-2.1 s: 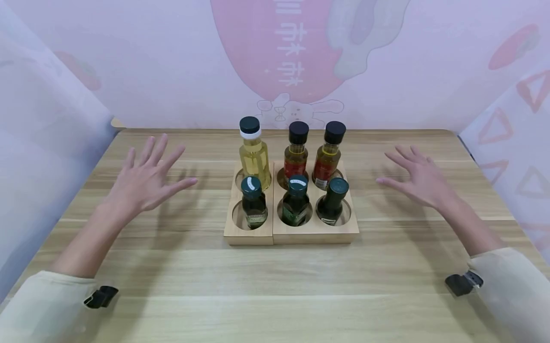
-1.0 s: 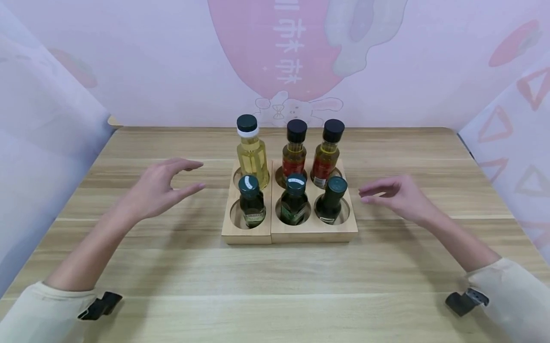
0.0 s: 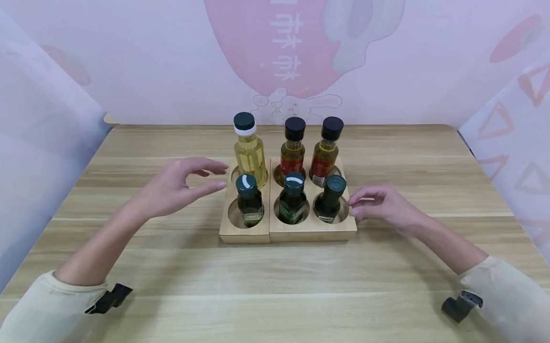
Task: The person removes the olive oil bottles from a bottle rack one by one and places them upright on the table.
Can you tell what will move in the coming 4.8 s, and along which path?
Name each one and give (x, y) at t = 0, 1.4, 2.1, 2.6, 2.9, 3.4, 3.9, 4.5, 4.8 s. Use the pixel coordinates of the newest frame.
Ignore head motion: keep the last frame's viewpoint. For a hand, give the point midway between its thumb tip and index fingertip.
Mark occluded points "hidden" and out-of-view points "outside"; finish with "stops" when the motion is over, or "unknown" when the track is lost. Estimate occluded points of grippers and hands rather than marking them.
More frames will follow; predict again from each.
small dark green olive oil bottle: (249, 200) (249, 200) (250, 200) (250, 200) (250, 200) (248, 199) (247, 193) (247, 188) (245, 187)
left hand: (217, 177) (241, 187) (243, 187) (242, 186) (242, 186) (238, 183) (236, 175) (236, 169) (233, 165)

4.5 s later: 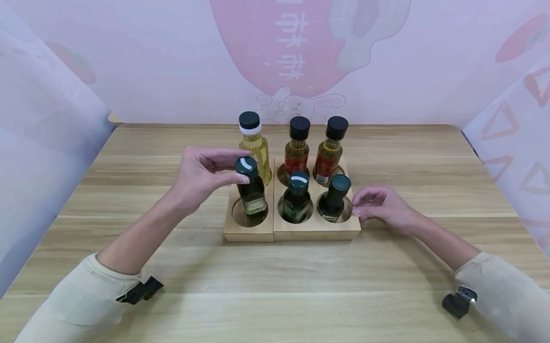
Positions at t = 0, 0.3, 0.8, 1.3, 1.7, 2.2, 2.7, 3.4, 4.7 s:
small dark green olive oil bottle: (251, 187) (249, 186) (245, 183) (235, 177) (224, 174) (214, 166) (207, 160) (204, 158) (190, 147)
left hand: (241, 168) (238, 164) (232, 159) (220, 149) (208, 145) (195, 136) (189, 130) (185, 128) (169, 120)

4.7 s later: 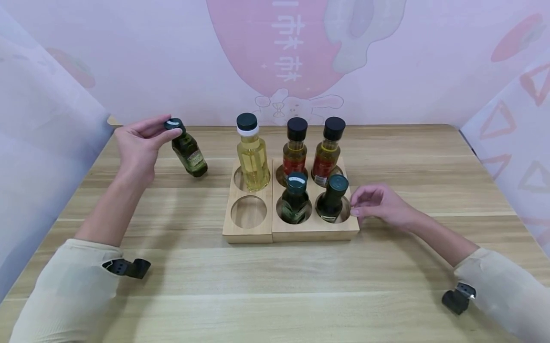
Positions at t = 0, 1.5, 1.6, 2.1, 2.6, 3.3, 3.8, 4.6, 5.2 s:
small dark green olive oil bottle: (187, 149) (162, 145) stops
left hand: (168, 122) (138, 121) (138, 121) (139, 122) (130, 113) (153, 109) (189, 121) (221, 133) (233, 134)

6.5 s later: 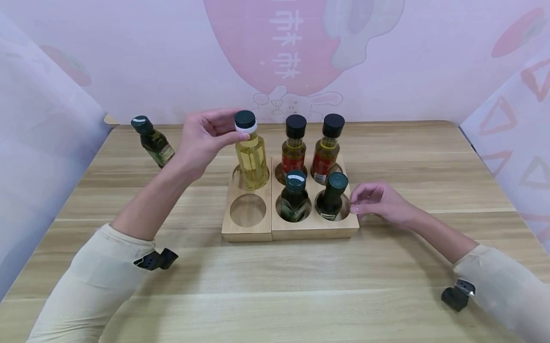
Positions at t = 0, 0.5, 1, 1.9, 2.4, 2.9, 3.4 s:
tall clear bottle of yellow oil: (250, 152) (250, 152) (249, 152) (247, 149) (244, 146) (242, 143) (233, 139)
left hand: (239, 125) (239, 124) (237, 124) (235, 119) (233, 114) (228, 108) (217, 103)

